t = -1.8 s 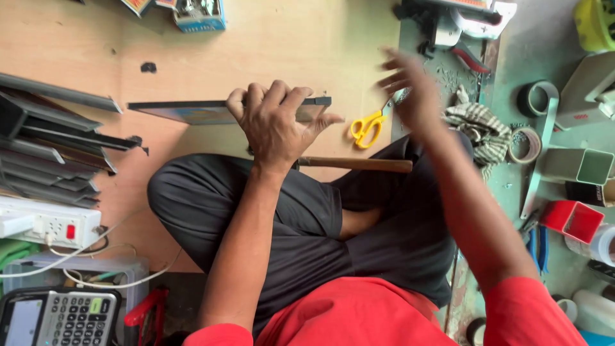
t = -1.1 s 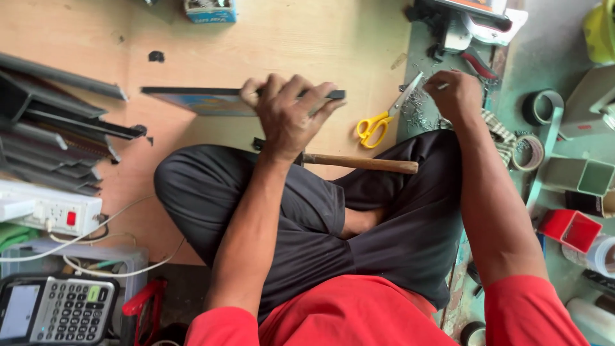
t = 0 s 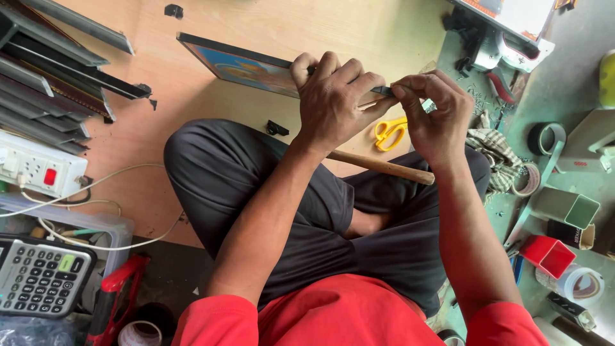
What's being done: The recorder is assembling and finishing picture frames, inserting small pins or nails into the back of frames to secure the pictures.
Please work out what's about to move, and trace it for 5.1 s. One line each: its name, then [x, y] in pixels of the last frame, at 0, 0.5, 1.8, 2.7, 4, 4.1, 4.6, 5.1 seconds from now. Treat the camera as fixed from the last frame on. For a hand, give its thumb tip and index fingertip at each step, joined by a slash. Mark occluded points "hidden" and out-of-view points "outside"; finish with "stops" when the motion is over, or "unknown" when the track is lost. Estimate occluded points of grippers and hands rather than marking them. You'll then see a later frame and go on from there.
black picture frame with colourful print: [269, 73] [276, 72] [281, 68] [286, 80] [383, 77] [385, 78] [391, 74] [375, 69]
wooden-handled hammer: [367, 162] [367, 162] [483, 134] [444, 120] [364, 177] stops
left hand: [399, 97]/[379, 82] [393, 93]/[386, 83] [398, 84]/[392, 79] [386, 89]/[389, 80] [326, 70]/[316, 57] [323, 68]/[310, 46] [324, 62]/[332, 57] [323, 62]/[335, 53]
right hand: [395, 89]/[400, 86] [394, 95]/[398, 85] [493, 166]/[501, 147] [471, 159]/[474, 130] [457, 115]/[460, 116] [460, 113]/[464, 113] [439, 117]/[451, 103] [462, 99]/[463, 95]

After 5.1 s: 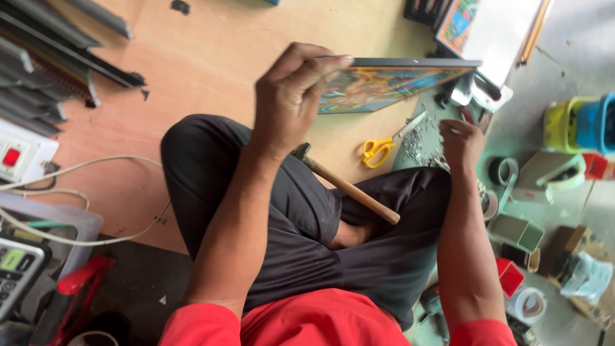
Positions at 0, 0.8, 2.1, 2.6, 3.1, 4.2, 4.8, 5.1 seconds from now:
black picture frame with colourful print: [384, 83] [364, 87] [396, 86] [394, 88] [404, 85] [284, 105] [297, 92] [307, 92]
wooden-handled hammer: [346, 185] [346, 185] [364, 175] [434, 99] [402, 90] [363, 164] stops
left hand: [335, 71]/[349, 63] [338, 65]/[341, 55] [341, 70]/[343, 69] [341, 73]/[344, 72] [335, 77]/[326, 62] [259, 71]/[285, 60] [281, 60]/[303, 55] [356, 126]/[335, 75]
right hand: [440, 124]/[441, 120] [364, 52]/[373, 48] [367, 185]/[359, 165] [464, 142]/[470, 111] [464, 137]/[449, 100] [285, 89]/[285, 78] [387, 85]/[390, 77] [443, 92]/[456, 81]

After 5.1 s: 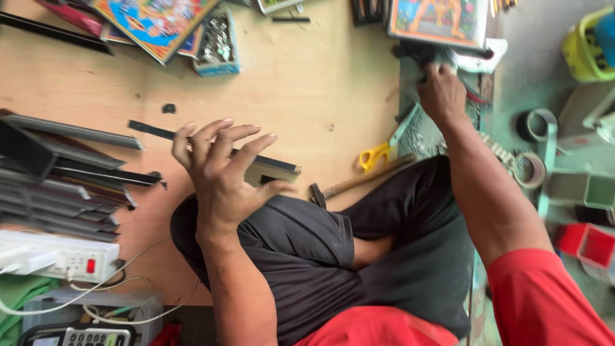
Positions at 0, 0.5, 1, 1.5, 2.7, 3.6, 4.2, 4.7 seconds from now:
black picture frame with colourful print: [245, 161] [274, 114] [258, 120] [261, 122] [250, 127] [246, 126] [256, 124] [249, 126]
wooden-handled hammer: [361, 180] [361, 180] [361, 180] [361, 180] [361, 180] [361, 180] [359, 181] [420, 153]
small black corner cap: hidden [385, 90] [353, 124] [351, 125] [351, 127] [352, 131] stops
left hand: [298, 174]/[267, 137] [362, 142]/[325, 111] [358, 136]/[317, 116] [362, 127]/[323, 120] [362, 134]/[342, 120] [354, 132]/[342, 123] [354, 133]/[344, 129] [353, 133]/[344, 129]
right hand: [420, 86]/[429, 72] [388, 87]/[401, 84] [363, 129]/[358, 115] [431, 105]/[434, 107] [410, 112]/[410, 115] [348, 129]/[351, 122] [357, 180]/[347, 168] [426, 172]/[422, 156]

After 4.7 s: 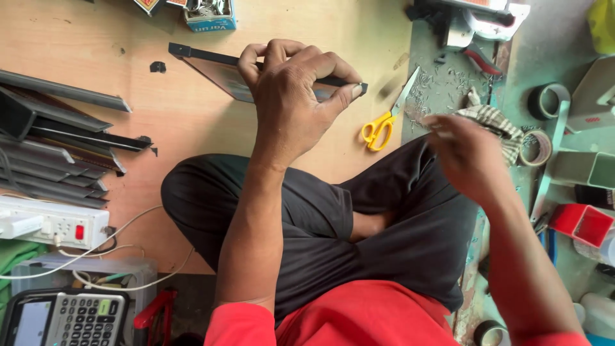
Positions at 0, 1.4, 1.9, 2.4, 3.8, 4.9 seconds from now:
black picture frame with colourful print: [250, 77] [258, 77] [297, 67] [352, 71] [339, 77] [347, 77]
wooden-handled hammer: [428, 120] [395, 158] [358, 182] stops
left hand: [362, 89]/[352, 83] [359, 101]/[349, 77] [218, 56]/[207, 47] [278, 88]/[272, 77] [277, 90]/[275, 79] [281, 92]/[280, 88]
right hand: [434, 139]/[431, 122] [419, 180]/[414, 173] [411, 96]/[418, 81] [416, 89]/[418, 86] [296, 84]/[298, 75] [304, 117]/[284, 97]

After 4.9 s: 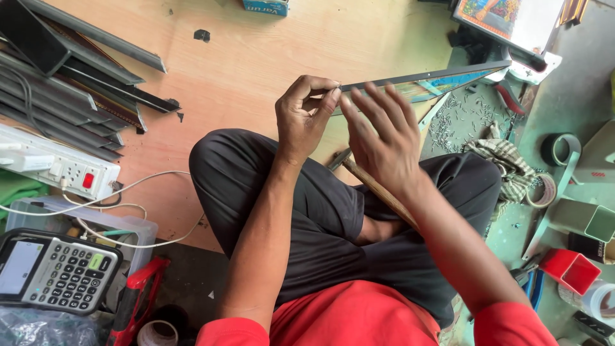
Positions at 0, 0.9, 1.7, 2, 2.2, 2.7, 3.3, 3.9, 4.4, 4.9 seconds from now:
black picture frame with colourful print: [408, 88] [400, 88] [410, 87] [412, 86] [410, 90] [427, 80] [303, 74] [296, 71] [289, 77] [294, 75]
wooden-handled hammer: [375, 188] [419, 102] [390, 103] [392, 105] [415, 106] [389, 171] [367, 171] stops
small black corner cap: hidden hidden hidden hidden hidden hidden hidden [432, 83] [400, 99] [396, 100]
left hand: [337, 90]/[337, 85] [338, 87]/[337, 84] [335, 87]/[321, 57] [335, 91]/[280, 44] [330, 90]/[283, 46] [375, 80]/[377, 61] [355, 88]/[344, 64] [391, 115]/[365, 77] [400, 107]/[368, 87] [410, 121]/[368, 92]
right hand: [355, 119]/[345, 95] [421, 139]/[415, 122] [424, 132]/[414, 124] [407, 129]/[397, 96] [441, 133]/[448, 105] [389, 173]/[387, 158] [477, 95]/[478, 82] [430, 82]/[441, 81] [409, 104]/[407, 88] [452, 87]/[456, 82]

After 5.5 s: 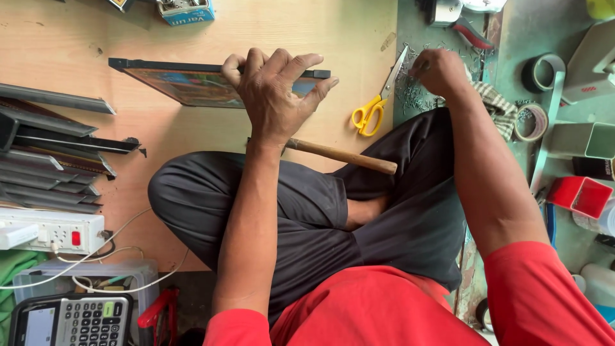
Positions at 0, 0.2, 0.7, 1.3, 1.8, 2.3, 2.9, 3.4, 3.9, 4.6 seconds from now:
black picture frame with colourful print: [211, 85] [212, 84] [210, 89] [206, 86] [212, 86] [211, 85] [214, 82] [215, 80] [220, 85] [308, 62]
wooden-handled hammer: [332, 154] [332, 154] [332, 154] [332, 154] [332, 154] [361, 129] [425, 94] [427, 83] [371, 138] [354, 176]
left hand: [337, 77]/[317, 62] [334, 79]/[316, 72] [329, 83]/[309, 79] [324, 82]/[312, 75] [327, 79]/[316, 77] [326, 78]/[318, 77] [327, 78]/[319, 76] [315, 78]/[315, 71] [316, 86]/[316, 72] [231, 66]/[229, 61]
right hand: [410, 72]/[414, 70] [417, 64]/[419, 64] [345, 67]/[347, 66] [328, 80]/[328, 74] [337, 97]/[331, 68] [377, 143]/[375, 133] [438, 127]/[436, 110] [446, 128]/[441, 102] [399, 157]/[389, 138] [410, 89]/[413, 84]

